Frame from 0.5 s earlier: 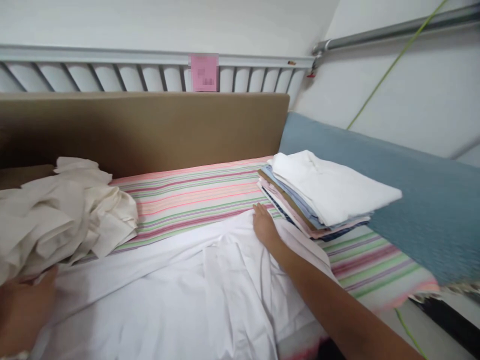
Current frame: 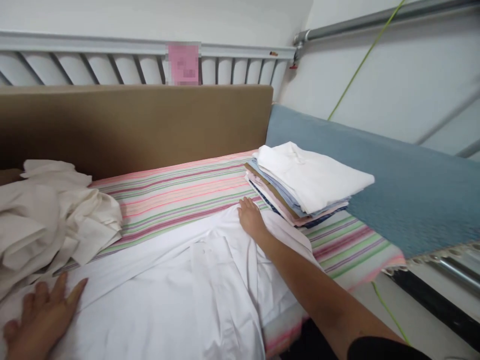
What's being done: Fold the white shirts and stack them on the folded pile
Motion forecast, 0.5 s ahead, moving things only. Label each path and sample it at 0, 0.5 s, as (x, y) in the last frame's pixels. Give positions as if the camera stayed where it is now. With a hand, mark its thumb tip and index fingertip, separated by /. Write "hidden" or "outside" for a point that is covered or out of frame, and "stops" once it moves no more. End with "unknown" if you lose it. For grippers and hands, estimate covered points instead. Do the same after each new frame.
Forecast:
white collared shirt with blue label: (169, 290) (183, 292)
right hand: (239, 209)/(239, 201) (261, 195)/(254, 192)

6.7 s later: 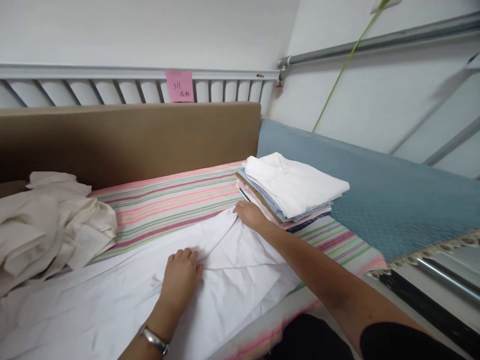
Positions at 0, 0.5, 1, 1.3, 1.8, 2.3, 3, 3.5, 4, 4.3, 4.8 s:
white collared shirt with blue label: (165, 295) (165, 290) (160, 308) (160, 318) (161, 316) (159, 316) (154, 325) (159, 322) (178, 309) (169, 315) (168, 314)
left hand: (197, 264)/(199, 259) (187, 252)/(192, 253) (149, 305)/(150, 283) (142, 324)/(149, 309) (146, 292)/(155, 277) (178, 261)/(176, 269) (172, 277)/(165, 286) (177, 299)/(175, 302) (159, 309)/(167, 296) (139, 288)/(142, 275) unknown
right hand: (239, 214)/(235, 215) (241, 212)/(238, 214) (220, 228)/(217, 217) (217, 232)/(213, 220) (196, 249)/(194, 252) (193, 240)/(194, 247) (198, 259)/(186, 246) (198, 263)/(196, 262) (186, 280)/(181, 260) (171, 274)/(175, 251) unknown

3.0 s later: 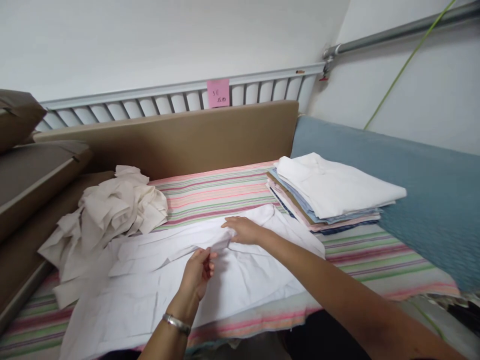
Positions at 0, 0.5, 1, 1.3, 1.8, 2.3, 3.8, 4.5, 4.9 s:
white collared shirt with blue label: (199, 278) (202, 278) (214, 274) (208, 276) (208, 275) (207, 273) (242, 262) (223, 268) (223, 270)
left hand: (212, 248)/(207, 253) (215, 264)/(213, 267) (202, 269)/(206, 262) (188, 251)/(188, 244) unknown
right hand: (231, 240)/(221, 229) (230, 244)/(229, 243) (221, 254)/(216, 240) (210, 247)/(211, 232) unknown

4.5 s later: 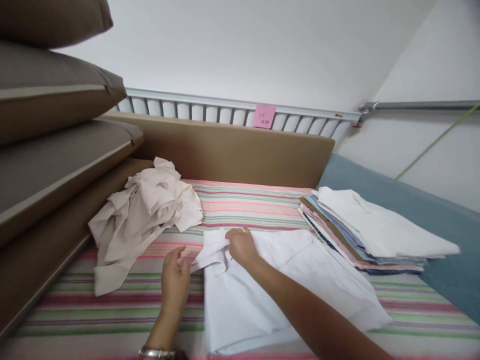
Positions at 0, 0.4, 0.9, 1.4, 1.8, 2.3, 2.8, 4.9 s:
white collared shirt with blue label: (281, 285) (275, 287) (277, 287) (274, 285) (275, 281) (275, 281) (273, 278) (277, 282)
left hand: (186, 257)/(185, 247) (204, 258)/(206, 252) (233, 267)/(238, 257) (234, 258)/(233, 244) (219, 238)/(214, 231) (227, 251)/(223, 233) (242, 266)/(242, 243) unknown
right hand: (232, 241)/(226, 237) (260, 229)/(257, 232) (252, 245)/(246, 232) (248, 243)/(246, 239) (236, 259)/(237, 244) (244, 234)/(240, 234) (254, 227)/(249, 223) (274, 309)/(267, 287)

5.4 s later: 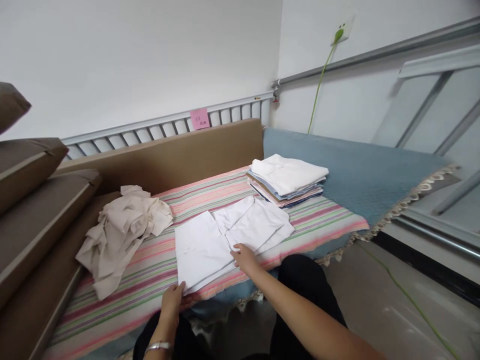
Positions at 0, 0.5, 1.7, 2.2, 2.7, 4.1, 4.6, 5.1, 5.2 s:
white collared shirt with blue label: (229, 238) (231, 240) (230, 241) (223, 242) (228, 238) (233, 242) (233, 242) (208, 244) (207, 247)
left hand: (183, 280)/(186, 286) (185, 295)/(178, 289) (180, 299)/(181, 304) unknown
right hand: (232, 252)/(233, 247) (225, 255)/(229, 245) (228, 263)/(224, 248) (230, 271)/(223, 256) (291, 220)/(288, 219) (281, 217)/(285, 223) (277, 210)/(280, 213) (192, 239)/(191, 235) (186, 260)/(183, 259)

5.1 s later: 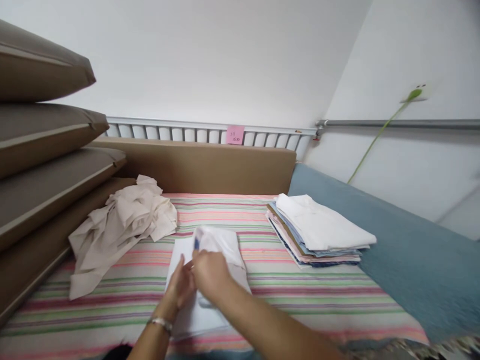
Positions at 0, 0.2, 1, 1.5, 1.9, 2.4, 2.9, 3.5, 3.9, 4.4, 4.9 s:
white collared shirt with blue label: (211, 278) (208, 280) (209, 284) (209, 283) (220, 289) (260, 248) (229, 289) (229, 287) (229, 286) (227, 288) (231, 280)
left hand: (189, 254)/(204, 259) (176, 263)/(187, 273) (176, 277)/(174, 275) (173, 303)/(162, 306) (192, 305)/(189, 302) (226, 224)/(225, 218) (177, 269)/(172, 264) (193, 277)/(190, 281) (196, 267)/(188, 274) (197, 258)/(190, 262) (221, 275)/(217, 260)
right hand: (197, 268)/(196, 260) (180, 289)/(177, 284) (246, 280)/(245, 274) (228, 267)/(229, 265) (247, 281)/(245, 281) (296, 240)/(292, 232) (249, 330)/(246, 327) (258, 257)/(262, 261) (255, 248)/(255, 253) (250, 247)/(249, 249) (255, 250)/(253, 255)

